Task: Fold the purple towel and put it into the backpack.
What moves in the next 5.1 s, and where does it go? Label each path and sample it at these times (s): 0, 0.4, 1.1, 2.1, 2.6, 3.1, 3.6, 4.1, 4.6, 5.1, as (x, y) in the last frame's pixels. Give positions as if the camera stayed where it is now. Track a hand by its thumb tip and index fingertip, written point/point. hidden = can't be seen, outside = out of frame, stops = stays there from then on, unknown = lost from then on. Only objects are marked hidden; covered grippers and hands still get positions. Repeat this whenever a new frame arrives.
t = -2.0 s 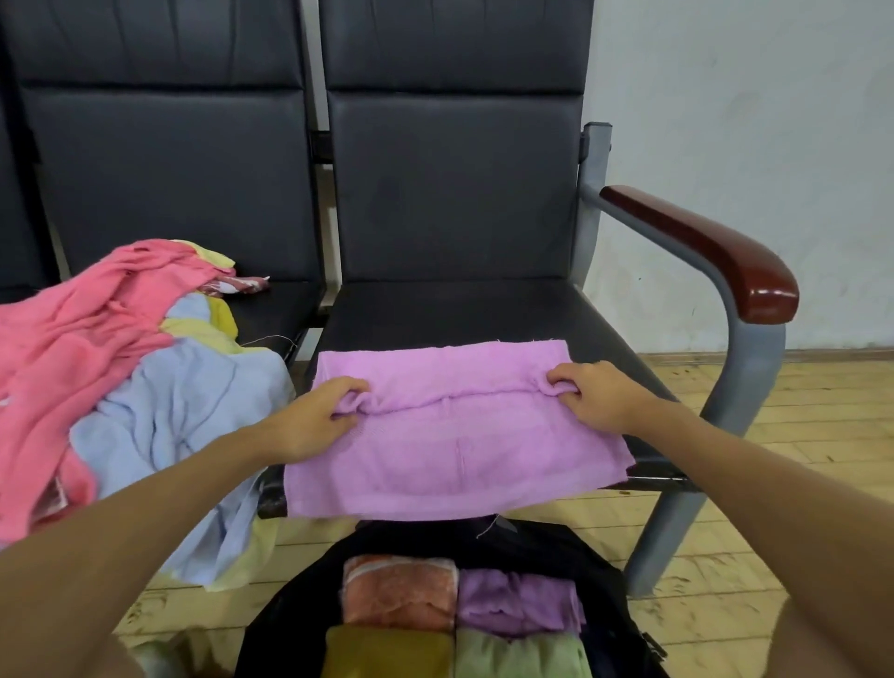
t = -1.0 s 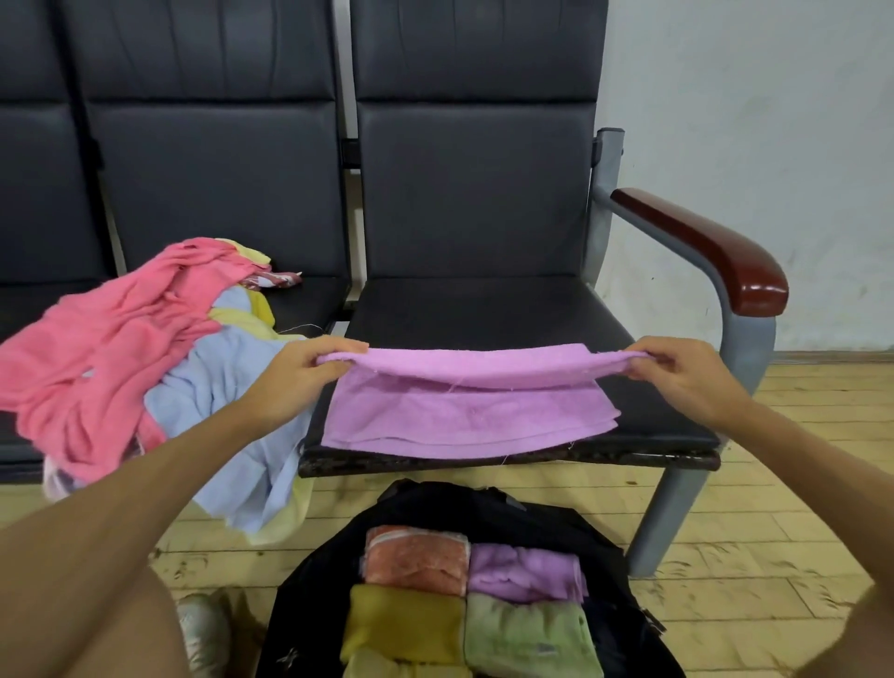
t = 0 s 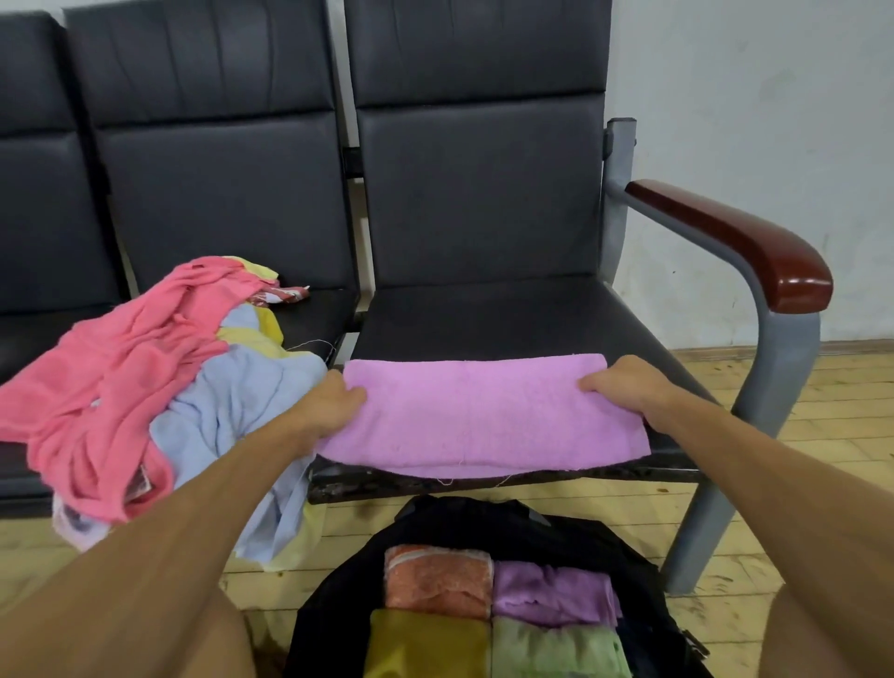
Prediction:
purple towel: (479, 415) (507, 414) (553, 442) (542, 416) (530, 424) (509, 399) (505, 458) (557, 582) outside outside
left hand: (358, 385)/(352, 385) (425, 322)/(427, 337) (578, 389)/(585, 376) (479, 398)/(469, 411) (483, 423)/(470, 368) (445, 393)/(435, 383) (431, 396)/(455, 425) (503, 535)/(499, 530) outside outside
right hand: (578, 381)/(596, 386) (595, 395)/(588, 396) (594, 372)/(582, 392) (585, 383)/(575, 367) (576, 415)/(575, 389) (558, 372)/(558, 368) (560, 400)/(542, 433) (603, 526)/(611, 561) outside outside

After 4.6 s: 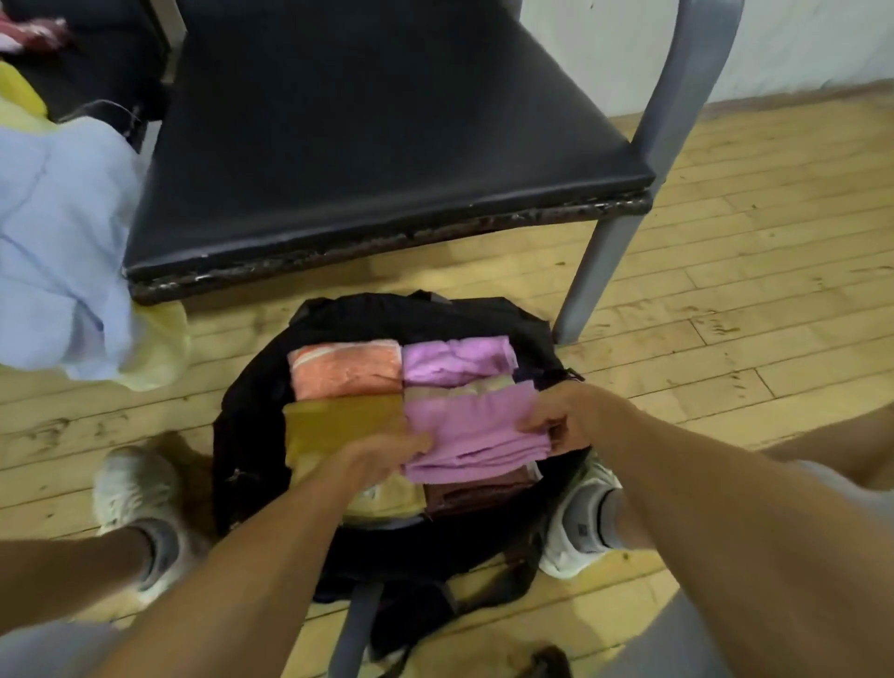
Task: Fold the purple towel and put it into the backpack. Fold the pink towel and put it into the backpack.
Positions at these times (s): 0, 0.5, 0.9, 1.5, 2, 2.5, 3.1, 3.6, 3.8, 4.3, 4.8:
purple towel: (475, 433) (478, 464) (474, 445) stops
pink towel: outside outside outside outside outside outside (30, 96) (229, 135) (244, 136) (237, 152) (263, 184)
left hand: (431, 439)/(426, 433) (443, 474)/(443, 456) (405, 440)/(404, 425) (40, 153)/(68, 146) outside outside (182, 54)/(189, 73) (257, 184)/(252, 130) (253, 174)/(249, 133) (241, 200)/(251, 204) (243, 269)/(260, 217)
right hand: (522, 438)/(523, 430) (507, 454)/(538, 436) (523, 412)/(531, 409) (175, 154)/(158, 157) (9, 185)/outside outside (209, 4)/(205, 11) (444, 96)/(448, 115) (454, 114)/(448, 131) (381, 159)/(354, 140) (360, 172)/(417, 190)

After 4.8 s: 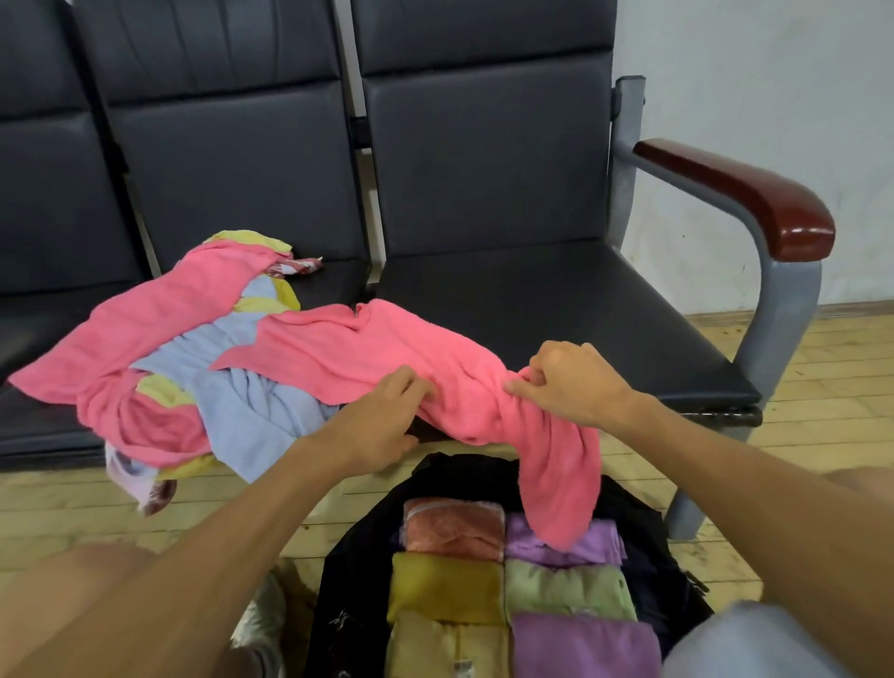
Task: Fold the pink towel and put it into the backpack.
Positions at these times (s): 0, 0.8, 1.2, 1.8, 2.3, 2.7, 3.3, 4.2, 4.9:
pink towel: (426, 369) (442, 374) (465, 411) (446, 422) (446, 455) (447, 458) (456, 458) (472, 422) (473, 441)
left hand: (411, 436)/(430, 399) (374, 369)/(384, 368) (348, 384)/(366, 394) (354, 394)/(373, 379) (343, 377)/(371, 376) (401, 376)/(389, 365) (337, 375)/(338, 391) (348, 303)/(343, 306) (322, 320)/(344, 314)
right hand: (507, 376)/(549, 394) (534, 333)/(551, 331) (550, 397)/(551, 395) (539, 396)/(529, 378) (544, 365)/(535, 360) (571, 382)/(561, 367) (575, 353)/(573, 359) (647, 290)/(624, 293) (616, 346)/(608, 320)

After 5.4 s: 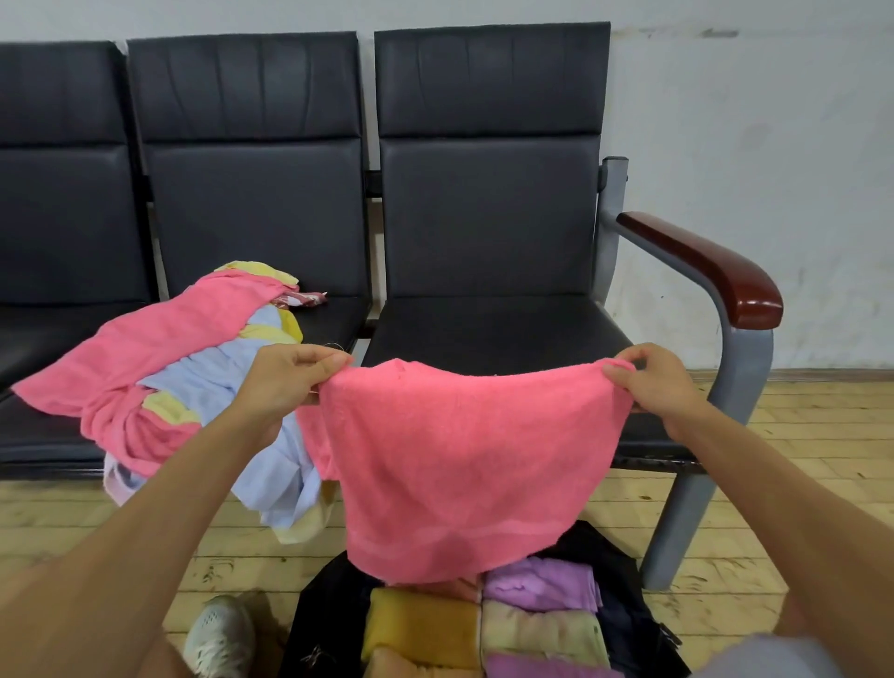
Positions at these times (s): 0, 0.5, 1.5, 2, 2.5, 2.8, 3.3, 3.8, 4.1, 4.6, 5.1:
pink towel: (465, 461) (470, 471) (458, 473) (484, 507) (481, 435) (479, 430) (466, 449) (474, 450) (464, 461) (455, 447) (462, 451)
left hand: (343, 354)/(350, 353) (353, 372)/(366, 390) (400, 400)/(393, 422) (440, 413)/(438, 432) (336, 332)/(352, 343) (343, 325)/(353, 325) (329, 322)/(332, 325) (334, 320)/(344, 321) (337, 323)/(350, 333) (317, 317)/(332, 319) (310, 323)/(319, 332)
right hand: (607, 359)/(609, 363) (587, 385)/(587, 379) (516, 396)/(508, 402) (550, 416)/(540, 426) (634, 326)/(622, 344) (640, 314)/(627, 315) (623, 334)/(617, 336) (633, 327)/(623, 334) (616, 337)/(604, 347) (601, 349)/(593, 354) (612, 352)/(606, 360)

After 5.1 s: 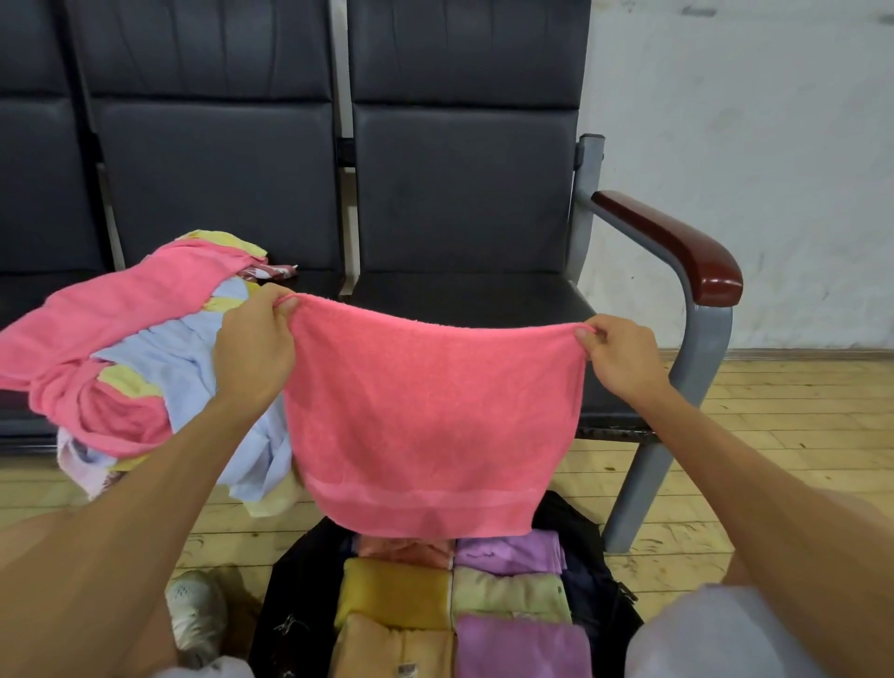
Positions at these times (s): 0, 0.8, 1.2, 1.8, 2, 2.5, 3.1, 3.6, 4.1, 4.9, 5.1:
pink towel: (434, 422) (459, 387) (448, 364) (444, 378) (442, 375) (449, 361) (448, 363) (445, 367) (442, 383) (477, 399) (468, 390)
left hand: (278, 293)/(288, 302) (353, 283)/(366, 288) (370, 276)/(382, 278) (343, 355)/(349, 366) (345, 365)/(354, 376) (346, 331)/(352, 341) (333, 365)/(341, 379) (345, 370)/(332, 371) (363, 304)/(367, 312) (486, 353)/(498, 351) (420, 360)/(412, 360)
right hand: (582, 327)/(576, 334) (567, 275)/(560, 285) (546, 262)/(540, 272) (542, 343)/(538, 355) (541, 352)/(537, 355) (555, 321)/(550, 322) (562, 374)/(578, 389) (544, 367)/(559, 366) (507, 373)/(515, 379) (521, 340)/(519, 371) (511, 355)/(520, 370)

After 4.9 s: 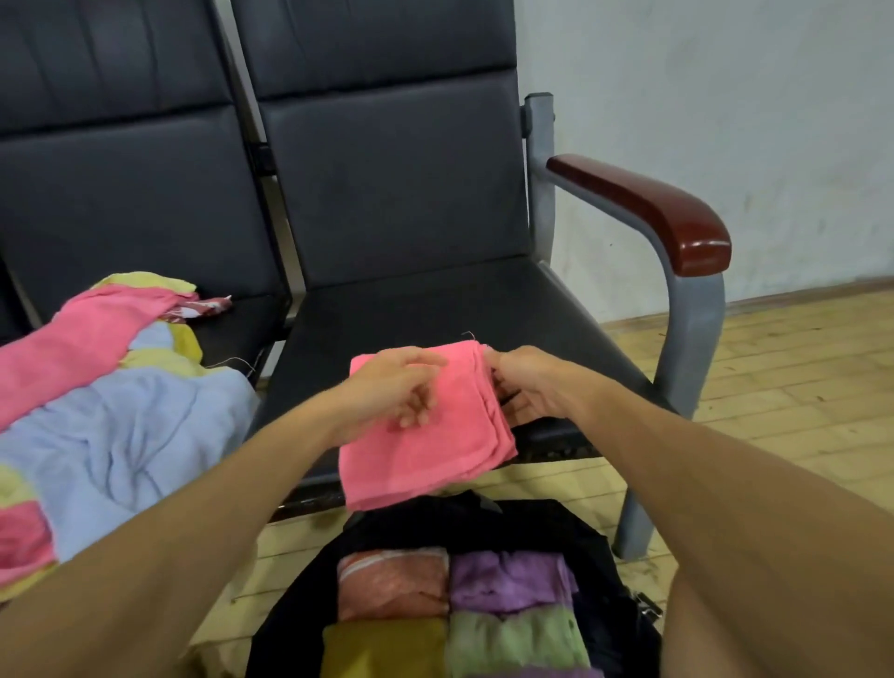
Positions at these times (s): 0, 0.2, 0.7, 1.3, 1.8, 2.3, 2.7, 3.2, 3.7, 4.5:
pink towel: (430, 433) (421, 422) (419, 418) (420, 433) (381, 416) (391, 510) (431, 571) (425, 581) (390, 583) (362, 606)
left hand: (432, 378)/(448, 371) (359, 395)/(353, 395) (370, 400)/(356, 393) (381, 444)/(371, 392) (338, 395)/(316, 400) (327, 436)/(344, 463) (374, 540)/(389, 569) (385, 602)/(381, 577) (349, 587)/(333, 587) (316, 555)/(324, 560)
right hand: (475, 353)/(479, 389) (466, 372)/(484, 384) (469, 381)/(458, 352) (461, 428)/(465, 393) (428, 374)/(442, 367) (446, 432)/(449, 472) (477, 546)/(474, 554) (471, 575)/(480, 559) (422, 572)/(441, 567) (405, 564)/(398, 569)

